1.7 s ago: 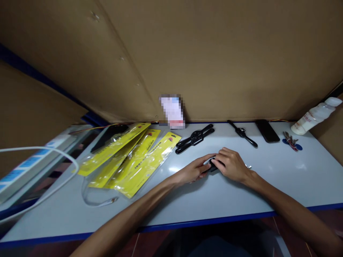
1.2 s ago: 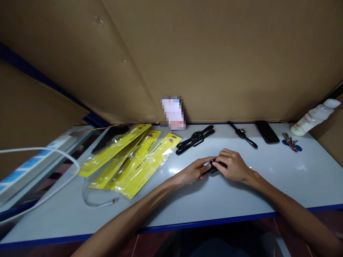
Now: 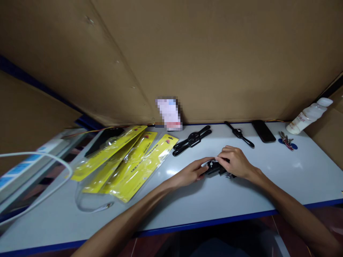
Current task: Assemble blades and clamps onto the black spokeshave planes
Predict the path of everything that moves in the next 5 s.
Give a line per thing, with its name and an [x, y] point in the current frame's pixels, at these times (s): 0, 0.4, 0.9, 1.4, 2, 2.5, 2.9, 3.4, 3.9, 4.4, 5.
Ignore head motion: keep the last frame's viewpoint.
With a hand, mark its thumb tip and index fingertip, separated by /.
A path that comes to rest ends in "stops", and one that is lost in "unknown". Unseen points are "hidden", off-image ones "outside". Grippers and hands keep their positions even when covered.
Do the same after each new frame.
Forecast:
black spokeshave plane: [213, 168] [213, 168] [212, 168] [212, 168] [211, 170] [211, 169] [210, 169] [210, 167] [222, 151] [231, 139] [229, 138]
left hand: [211, 167]/[215, 160] [210, 166]/[216, 165] [211, 167]/[215, 166] [211, 167]/[215, 165] [212, 168]/[216, 166] [211, 168]/[217, 165] [211, 168]/[216, 165] [210, 166]/[214, 162] [197, 148]/[201, 147] [195, 146]/[194, 139] [195, 146]/[192, 144]
right hand: [216, 157]/[220, 164] [215, 159]/[219, 166] [218, 162]/[214, 166] [217, 163]/[213, 167] [216, 164]/[210, 167] [217, 164]/[216, 169] [215, 166]/[214, 170] [214, 164]/[213, 168] [229, 143]/[231, 152] [239, 139]/[238, 143] [227, 167]/[221, 161]

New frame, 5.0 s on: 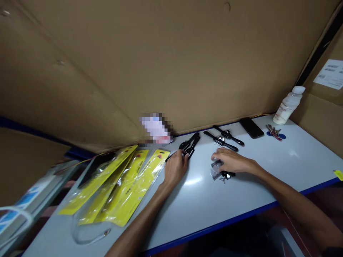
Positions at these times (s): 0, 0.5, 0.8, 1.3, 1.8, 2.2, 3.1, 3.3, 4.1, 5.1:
black spokeshave plane: [189, 151] [189, 155] [189, 157] [194, 162] [199, 165] [199, 165] [197, 165] [197, 166] [200, 169] [201, 166]
grey slotted steel blade: [217, 165] [215, 155] [209, 162] [203, 164] [199, 164] [197, 165] [196, 164] [196, 165] [198, 167] hidden
small black clamp plate: [225, 175] [225, 175] [225, 175] [225, 175] hidden hidden [225, 172] [224, 169] [195, 169] [197, 165]
left hand: [187, 154]/[185, 153] [185, 159]/[186, 161] [190, 157]/[191, 163] [194, 161]/[195, 168] [197, 164]/[198, 173] [198, 165]/[201, 174] [198, 165]/[194, 176] [198, 165]/[195, 176] [202, 165]/[202, 175] [201, 168]/[197, 176]
right hand: [221, 170]/[214, 164] [214, 157]/[221, 161] [211, 159]/[210, 159] [203, 162]/[207, 159] [200, 164]/[206, 165] [201, 164]/[207, 165] [232, 179]/[228, 170] [229, 175]/[226, 165] [200, 165]/[205, 165] [243, 169]/[239, 162]

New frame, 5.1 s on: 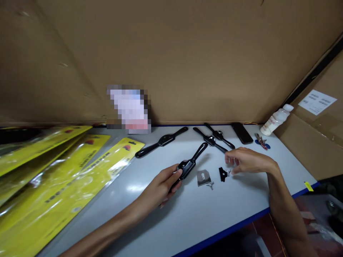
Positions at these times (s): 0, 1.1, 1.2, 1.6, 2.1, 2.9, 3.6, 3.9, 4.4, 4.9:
black spokeshave plane: [187, 167] [189, 169] [190, 171] [188, 176] [187, 177] [187, 179] [186, 176] [187, 175] [186, 179] [189, 177]
small black clamp plate: [185, 165] [184, 168] [185, 171] [184, 177] hidden hidden hidden hidden hidden [180, 180]
small silver thumb screw: [229, 172] [219, 157] [210, 158] [185, 170] [185, 171] [185, 171] [182, 171] [183, 167] [185, 169] [188, 172]
left hand: [189, 170]/[179, 179] [190, 170]/[181, 181] [191, 171]/[181, 182] [192, 173]/[184, 180] [191, 175]/[186, 180] [191, 175]/[189, 180] [189, 172]/[189, 175] [189, 175]/[189, 176] [189, 178]/[183, 183] [188, 177]/[186, 181]
right hand: [233, 175]/[229, 167] [222, 163]/[217, 162] [212, 160]/[209, 158] [188, 167]/[185, 171] [187, 169]/[185, 177] [189, 167]/[188, 174] [185, 169]/[184, 173] [184, 165]/[181, 171] [186, 169]/[186, 176] [191, 166]/[188, 165]

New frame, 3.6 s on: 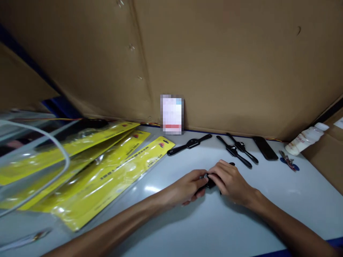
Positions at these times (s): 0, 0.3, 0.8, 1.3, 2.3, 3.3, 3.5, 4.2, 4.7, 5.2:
black spokeshave plane: [211, 182] [211, 181] [211, 185] [214, 184] [214, 189] stops
small silver thumb screw: [207, 176] [208, 172] [211, 175] [213, 178] [211, 182] [213, 181] stops
left hand: [214, 178]/[212, 182] [214, 181]/[212, 183] [213, 184]/[207, 189] [214, 183]/[210, 188] [213, 185]/[216, 191] [213, 185]/[219, 186] [212, 184]/[219, 185] [213, 185]/[219, 182] stops
right hand: [211, 174]/[208, 178] [209, 170]/[207, 176] [213, 175]/[210, 182] [218, 172]/[215, 171] [216, 180]/[209, 182] [214, 177]/[216, 187] [214, 178]/[215, 187] [213, 179]/[216, 190] [223, 173]/[220, 180] [222, 178]/[220, 185]

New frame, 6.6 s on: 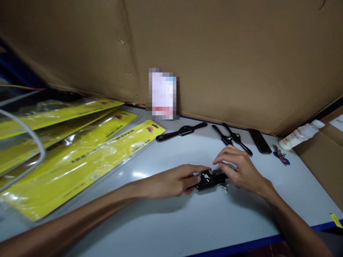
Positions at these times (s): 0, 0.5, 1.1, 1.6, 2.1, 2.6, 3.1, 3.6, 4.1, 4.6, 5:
black spokeshave plane: [207, 180] [206, 178] [207, 179] [207, 180] [206, 181] [204, 181] [204, 181] [205, 178] [205, 181] [209, 173] [212, 163]
small black clamp plate: [207, 178] [206, 177] [207, 178] [207, 178] [206, 179] [204, 179] [204, 179] [204, 175] [204, 179] [208, 169] [211, 160]
left hand: [206, 180]/[212, 180] [206, 177]/[209, 183] [206, 178]/[210, 182] [206, 178]/[209, 184] [205, 179]/[210, 185] [205, 181]/[214, 183] [206, 181]/[209, 186] [205, 177]/[209, 183] [205, 179]/[205, 187] [206, 173]/[209, 164] [204, 158]/[202, 156]
right hand: [220, 162]/[211, 167] [218, 171]/[212, 176] [218, 173]/[209, 177] [218, 173]/[212, 179] [212, 174]/[211, 179] [211, 177]/[213, 180] [210, 177]/[211, 178] [210, 175]/[203, 172] [206, 176]/[207, 177] [214, 156]/[221, 168] [220, 146]/[226, 161]

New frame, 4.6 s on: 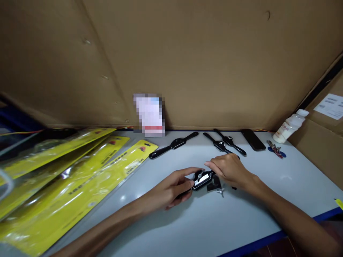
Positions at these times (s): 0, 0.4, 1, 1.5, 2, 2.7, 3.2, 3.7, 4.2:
black spokeshave plane: [203, 179] [206, 169] [210, 151] stops
black spokeshave plane: [177, 143] [177, 143] [177, 143] [170, 155] [170, 155] [188, 163] [193, 167] [196, 170] [193, 168]
grey slotted steel blade: [214, 184] [214, 184] [214, 184] [214, 184] [212, 182] [212, 160] [201, 177] [193, 169] [191, 167]
small black clamp plate: [202, 176] [204, 166] [211, 149] [213, 149] [210, 149] hidden hidden hidden hidden
left hand: [198, 180]/[204, 171] [194, 166]/[195, 165] [166, 152]/[170, 141] [174, 157]/[164, 156] [171, 159]/[165, 166] [191, 162]/[187, 172] [193, 163]/[187, 179] [199, 170]/[195, 184] [196, 170]/[187, 182]
right hand: [206, 162]/[215, 173] [211, 151]/[220, 165] [219, 159]/[220, 157] [228, 157]/[231, 161] [213, 189]/[213, 181] [211, 163]/[217, 163] [199, 174]/[210, 177] [200, 171]/[204, 173] [230, 171]/[234, 170]

